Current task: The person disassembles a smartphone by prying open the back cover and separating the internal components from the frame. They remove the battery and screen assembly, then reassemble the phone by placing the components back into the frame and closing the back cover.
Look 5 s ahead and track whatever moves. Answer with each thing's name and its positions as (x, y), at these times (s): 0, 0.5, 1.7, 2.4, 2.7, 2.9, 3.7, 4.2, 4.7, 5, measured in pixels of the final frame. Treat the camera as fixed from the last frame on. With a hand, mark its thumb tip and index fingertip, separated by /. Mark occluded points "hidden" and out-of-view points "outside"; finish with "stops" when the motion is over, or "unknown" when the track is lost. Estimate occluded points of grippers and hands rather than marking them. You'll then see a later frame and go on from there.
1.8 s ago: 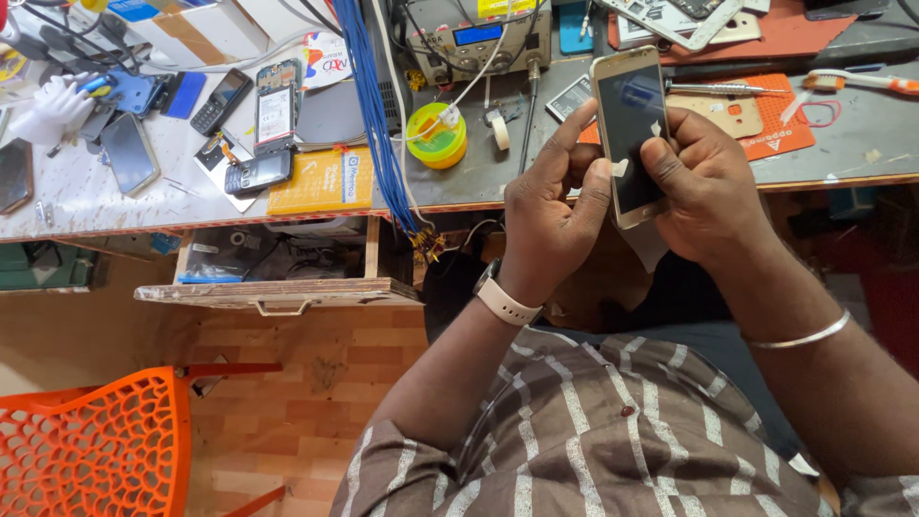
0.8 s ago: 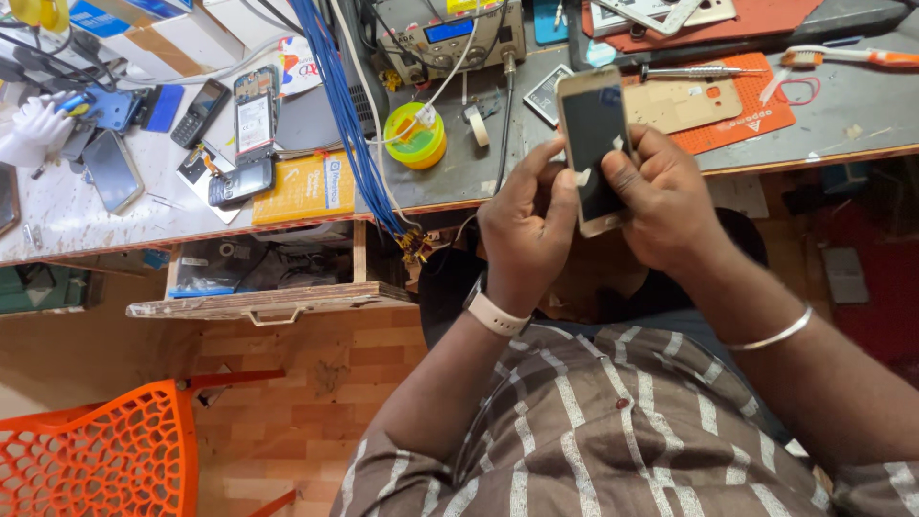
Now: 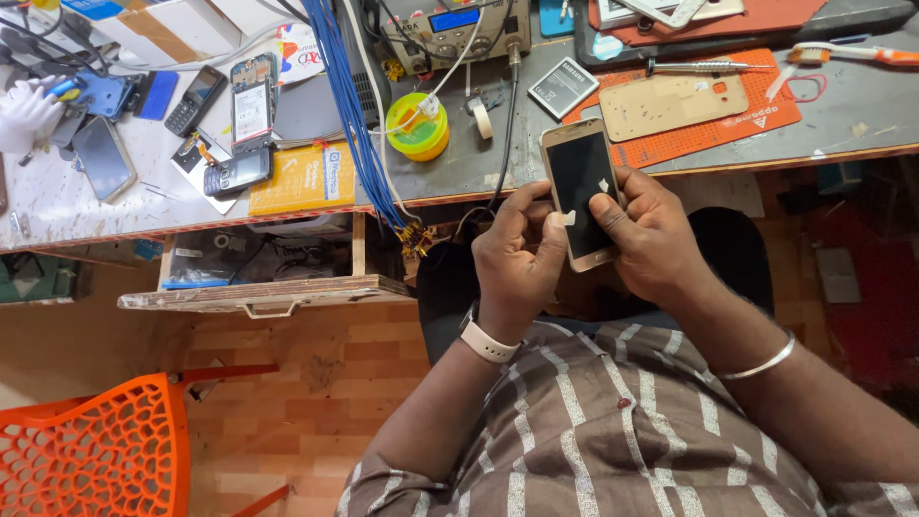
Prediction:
gold smartphone (screen and circuit board assembly): (584, 194) (597, 206) (590, 212) (592, 209) (594, 209) (587, 214) (602, 194) (594, 203) (586, 210) (587, 216)
small white tape strip: (569, 218) (527, 181) (558, 187) (558, 189) (560, 188) (547, 197) hidden hidden hidden hidden
small white tape scrap: (603, 185) (611, 196) (607, 202) (609, 200) (611, 200) (605, 206) (624, 188) (611, 199) (649, 169) (633, 168)
left hand: (557, 217)/(546, 183) (520, 181)/(521, 173) (560, 195)/(554, 178) (583, 231)/(551, 190) (599, 238)/(555, 184) (597, 234)/(532, 168) (584, 214)/(587, 192) (586, 218)/(585, 207) (565, 216)/(575, 196) (565, 218)/(578, 197)
right hand: (595, 199)/(581, 182) (615, 205)/(591, 194) (611, 209)/(589, 197) (611, 209)/(593, 194) (611, 212)/(594, 194) (601, 223)/(586, 204) (611, 207)/(609, 182) (618, 209)/(619, 193) (672, 176)/(662, 173) (649, 170)/(638, 170)

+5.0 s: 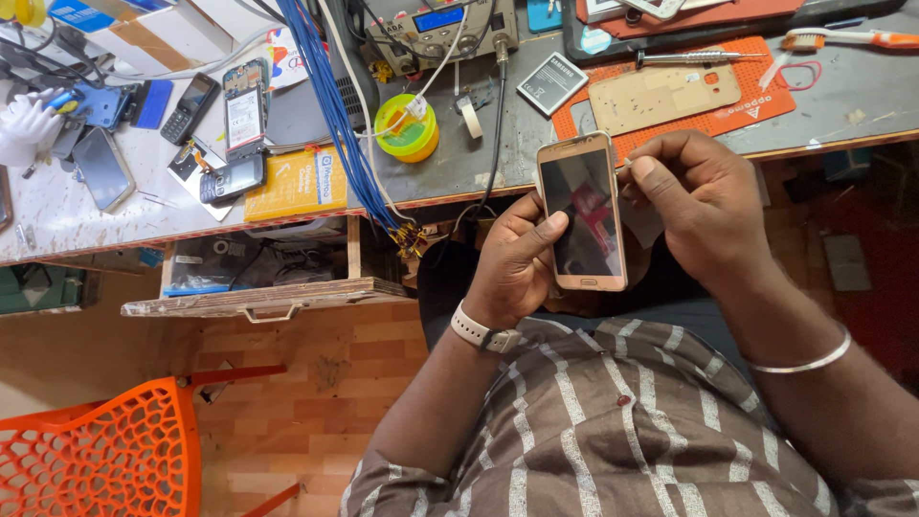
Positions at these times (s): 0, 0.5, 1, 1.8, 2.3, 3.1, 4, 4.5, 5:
gold smartphone (screen and circuit board assembly): (582, 213) (576, 215) (564, 207) (564, 197) (565, 196) (557, 186) (572, 209) (575, 207) (553, 197)
small white tape scrap: (627, 162) (622, 162) (614, 182) (585, 220) (582, 216) (581, 223) (590, 230) (589, 225) (605, 238)
left hand: (559, 215)/(573, 194) (553, 207)/(575, 186) (545, 201)/(558, 174) (575, 225)/(575, 218) (577, 227)/(574, 214) (567, 233)/(562, 227) (575, 238)/(575, 225) (572, 233)/(576, 233) (565, 219)/(565, 218)
right hand: (643, 165)/(632, 164) (636, 164)/(626, 163) (630, 184)/(619, 195) (598, 223)/(592, 214) (599, 216)/(591, 209) (610, 214)/(601, 222) (608, 235)/(609, 223) (599, 243)/(598, 200) (619, 241)/(628, 234)

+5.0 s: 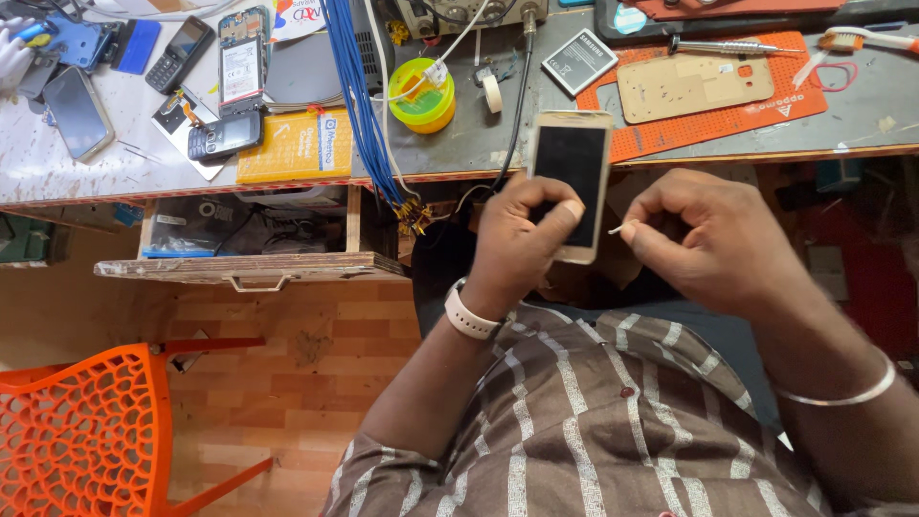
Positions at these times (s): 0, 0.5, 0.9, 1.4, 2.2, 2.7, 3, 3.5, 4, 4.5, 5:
gold smartphone (screen and circuit board assembly): (566, 184) (591, 212) (592, 214) (590, 211) (591, 223) (577, 204) (608, 192) (609, 162) (615, 160) (615, 156) (622, 165)
small white tape scrap: (615, 230) (633, 201) (628, 209) (622, 210) hidden hidden hidden hidden hidden hidden hidden
left hand: (576, 208)/(575, 207) (572, 221)/(579, 219) (573, 223)/(580, 222) (571, 222)/(579, 220) (579, 241)/(579, 244) (561, 211)/(566, 213) (553, 157)/(594, 180) (616, 174)/(622, 152) (623, 175)/(626, 158) (621, 164)/(628, 144) (627, 174)/(632, 151)
right hand: (629, 234)/(638, 227) (643, 212)/(645, 203) (635, 216)/(637, 207) (633, 209)/(632, 209) (637, 215)/(624, 205) (593, 246)/(592, 214) (617, 208)/(622, 202) (635, 160)/(655, 147) (640, 169)/(665, 158) (642, 209)/(671, 188) (651, 214)/(687, 207)

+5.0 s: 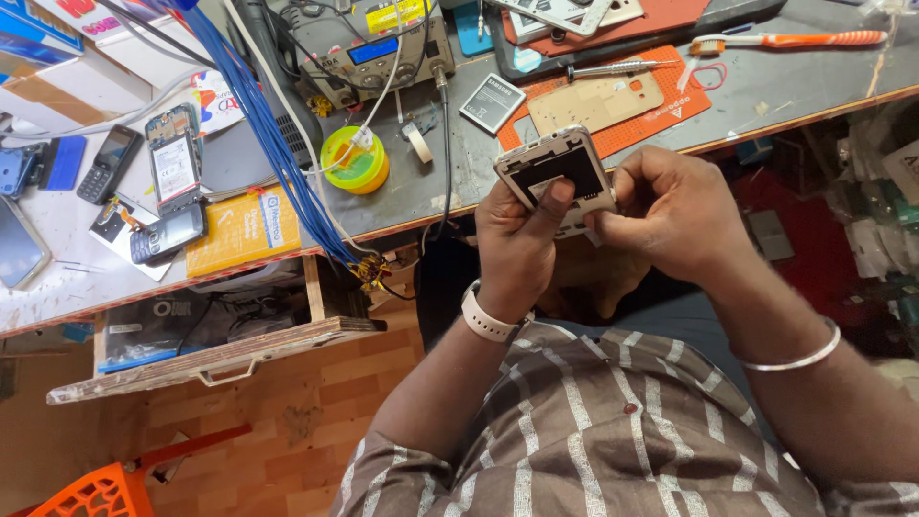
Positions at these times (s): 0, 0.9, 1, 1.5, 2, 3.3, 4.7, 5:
gold smartphone (screen and circuit board assembly): (556, 181) (547, 154) (545, 151) (593, 176) (597, 202) (605, 234) (564, 178) (549, 169)
silver phone midframe: (556, 184) (548, 157) (547, 153) (593, 185) (597, 211) (605, 235) (562, 186) (547, 173)
left hand: (561, 188)/(560, 168) (539, 157)/(531, 140) (537, 152)/(528, 136) (597, 196)/(601, 173) (600, 218)/(600, 202) (582, 251)/(591, 228) (581, 198)/(569, 171) (568, 182)/(557, 159)
right hand: (592, 219)/(623, 206) (601, 182)/(626, 184) (600, 175)/(619, 179) (620, 179)/(650, 163) (620, 211)/(650, 199) (624, 240)/(651, 219) (618, 182)/(657, 166) (605, 164)/(639, 145)

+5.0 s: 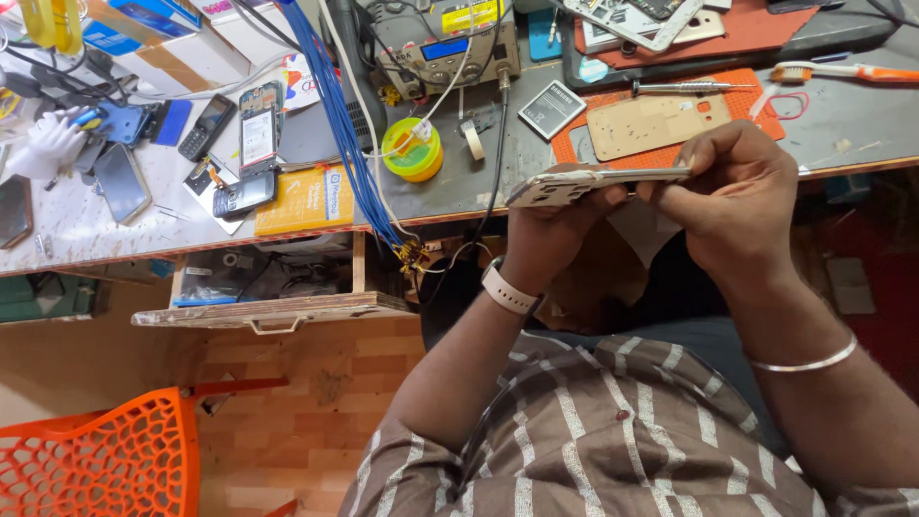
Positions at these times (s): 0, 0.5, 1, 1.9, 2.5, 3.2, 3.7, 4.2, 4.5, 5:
gold smartphone (screen and circuit board assembly): (599, 182) (595, 182) (589, 168) (588, 158) (592, 156) (583, 104) (568, 110) (551, 138) stops
silver phone midframe: (596, 187) (593, 184) (587, 171) (588, 160) (592, 159) (591, 127) (737, 60) (737, 82) (712, 102) (662, 116)
left hand: (616, 198)/(609, 174) (611, 185)/(616, 170) (609, 172)/(612, 156) (623, 166)/(617, 149) (616, 166)/(618, 151) (609, 143)/(607, 131) (541, 91)/(571, 86) (536, 120)/(553, 105) (551, 126)/(500, 101) (584, 128)/(581, 122)
right hand: (658, 185)/(696, 170) (657, 178)/(689, 176) (662, 168)/(687, 168) (658, 160)/(678, 153) (619, 167)/(648, 146) (619, 155)/(631, 145) (814, 90)/(772, 118) (752, 147)/(743, 125) (719, 154)/(713, 130) (685, 152)/(672, 133)

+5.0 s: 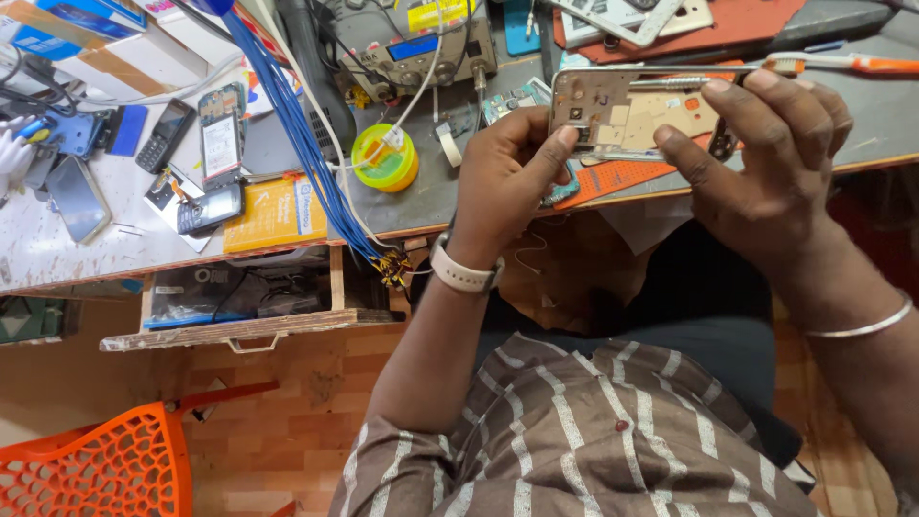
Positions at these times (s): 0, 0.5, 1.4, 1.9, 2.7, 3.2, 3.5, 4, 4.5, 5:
silver phone midframe: (649, 115) (709, 175) (715, 207) (672, 156) (599, 201) (587, 246) (599, 249) (597, 251) (626, 252) (652, 262)
left hand: (568, 130)/(565, 121) (586, 228)/(566, 215) (585, 249)/(569, 223) (579, 243)/(566, 256) (540, 257)/(544, 258) (534, 294)/(542, 295) (544, 297)/(552, 301) (543, 297)/(550, 297) (562, 298)/(571, 299) (580, 305)/(586, 304)
right hand: (674, 152)/(660, 133) (617, 240)/(612, 207) (607, 249)/(617, 230) (617, 249)/(616, 224) (577, 270)/(572, 251) (575, 313)/(566, 282) (581, 318)/(576, 291) (583, 318)/(574, 290) (605, 322)/(599, 292) (625, 332)/(620, 303)

